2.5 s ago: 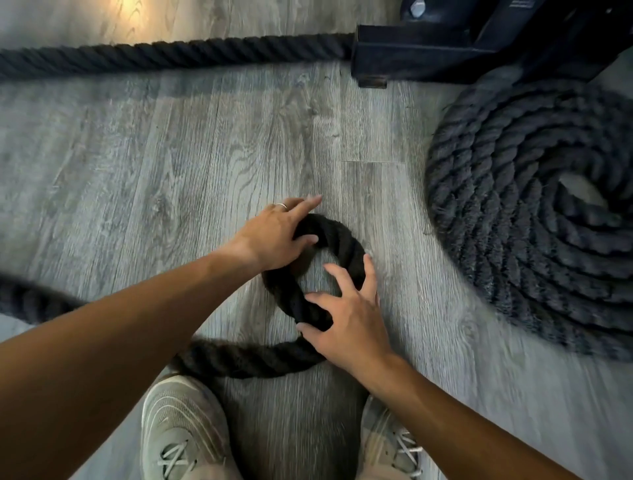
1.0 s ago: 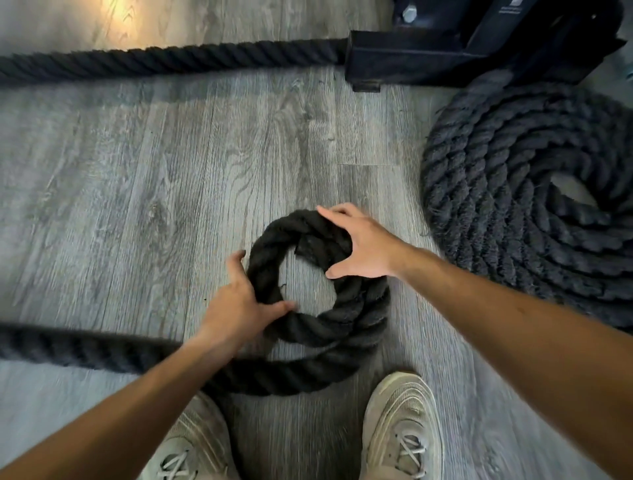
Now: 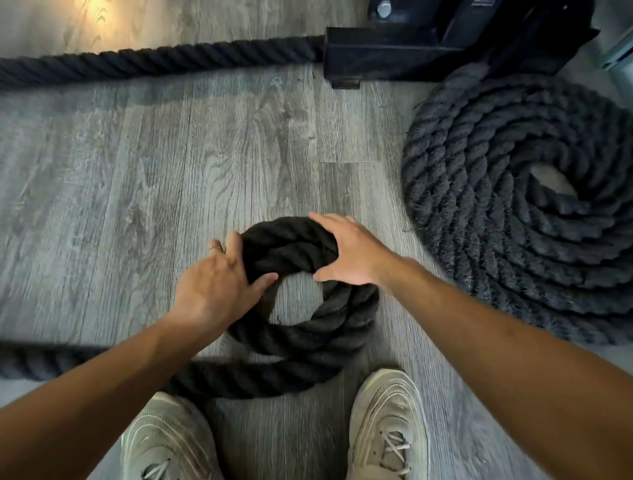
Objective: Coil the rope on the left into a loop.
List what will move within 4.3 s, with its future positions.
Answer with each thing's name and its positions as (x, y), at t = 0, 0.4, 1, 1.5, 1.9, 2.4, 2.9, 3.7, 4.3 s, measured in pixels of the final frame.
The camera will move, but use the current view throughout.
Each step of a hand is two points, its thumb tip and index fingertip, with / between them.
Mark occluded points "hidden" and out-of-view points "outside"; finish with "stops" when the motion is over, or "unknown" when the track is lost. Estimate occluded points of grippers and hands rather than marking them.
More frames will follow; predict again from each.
thick black battle rope: (302, 307) (295, 306) (294, 301) (288, 296) (281, 288) (284, 287) (284, 289) (276, 274) (279, 272)
left hand: (279, 270)/(233, 242) (288, 258)/(277, 208) (263, 274)/(222, 243) (264, 266)/(245, 226) (254, 296)/(209, 281) (254, 247)/(243, 211) (254, 311)/(211, 304) (247, 300)/(211, 273) (217, 235)/(195, 226)
right hand: (313, 275)/(312, 211) (304, 300)/(363, 253) (310, 262)/(295, 199) (299, 301)/(357, 248) (303, 253)/(288, 190) (307, 289)/(366, 245) (310, 241)/(296, 192) (320, 243)/(343, 194) (317, 288)/(372, 258)

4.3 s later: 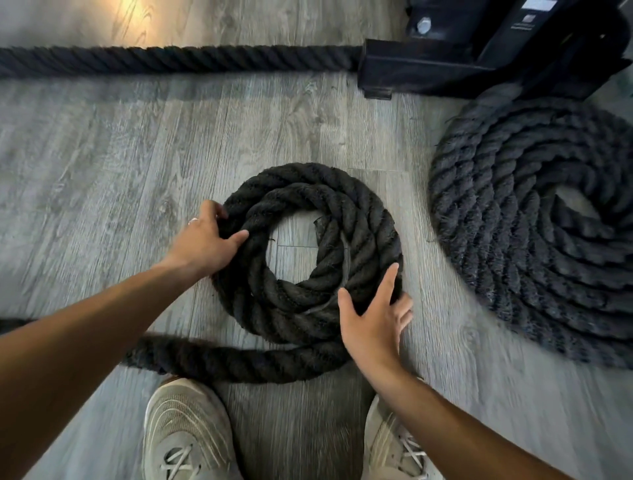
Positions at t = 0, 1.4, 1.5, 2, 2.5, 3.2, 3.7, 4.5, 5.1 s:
thick black battle rope: (306, 271) (302, 267) (300, 267) (303, 263) (295, 262) (295, 257) (297, 259) (284, 254) (288, 244)
left hand: (248, 231)/(226, 220) (272, 323)/(211, 276) (253, 300)/(200, 267) (220, 236)/(206, 203) (236, 284)/(191, 268) (221, 274)/(185, 246) (196, 226)/(176, 214) (205, 261)/(162, 254) (209, 260)/(188, 249)
right hand: (342, 290)/(397, 265) (355, 202)/(377, 182) (360, 214)/(377, 196) (356, 270)/(384, 246) (359, 217)/(371, 196) (367, 230)/(387, 201) (366, 273)/(415, 256) (367, 216)/(399, 204) (388, 231)/(414, 220)

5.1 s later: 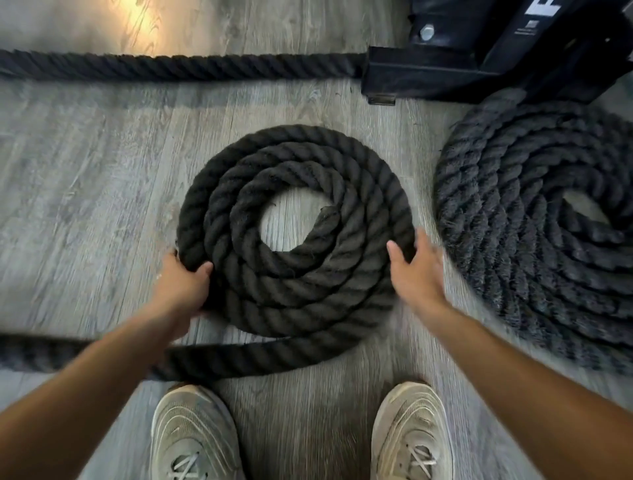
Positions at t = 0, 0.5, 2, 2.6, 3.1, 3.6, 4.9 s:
thick black battle rope: (294, 250) (305, 257) (292, 249) (295, 247) (298, 249) (298, 246) (287, 246)
left hand: (215, 267)/(195, 256) (202, 211)/(175, 204) (231, 297)/(195, 295) (196, 230)/(170, 211) (226, 281)/(181, 267) (198, 243)/(170, 216) (227, 296)/(177, 278)
right hand: (394, 237)/(419, 225) (391, 288)/(429, 273) (384, 219)/(413, 195) (361, 282)/(397, 259) (383, 236)/(408, 217) (370, 270)/(403, 245) (388, 229)/(400, 196)

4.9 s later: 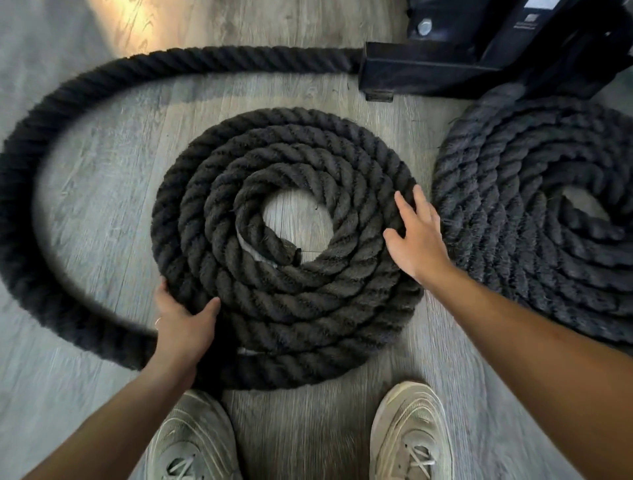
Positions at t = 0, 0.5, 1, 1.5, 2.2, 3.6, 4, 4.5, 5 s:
thick black battle rope: (285, 244) (290, 243) (279, 242) (283, 239) (279, 234) (272, 204) (289, 197) (293, 192) (291, 190)
left hand: (223, 295)/(172, 277) (177, 235)/(157, 210) (196, 296)/(151, 270) (172, 240)/(147, 217) (189, 232)/(158, 216) (286, 255)/(258, 213) (321, 241)/(280, 219) (327, 234)/(285, 210) (324, 204)/(308, 191)
right hand: (387, 227)/(399, 193) (367, 286)/(387, 254) (387, 223)/(389, 194) (365, 288)/(401, 261) (352, 292)/(387, 258) (345, 292)/(355, 245) (382, 264)/(384, 219) (385, 251)/(386, 207) (407, 240)/(416, 252)

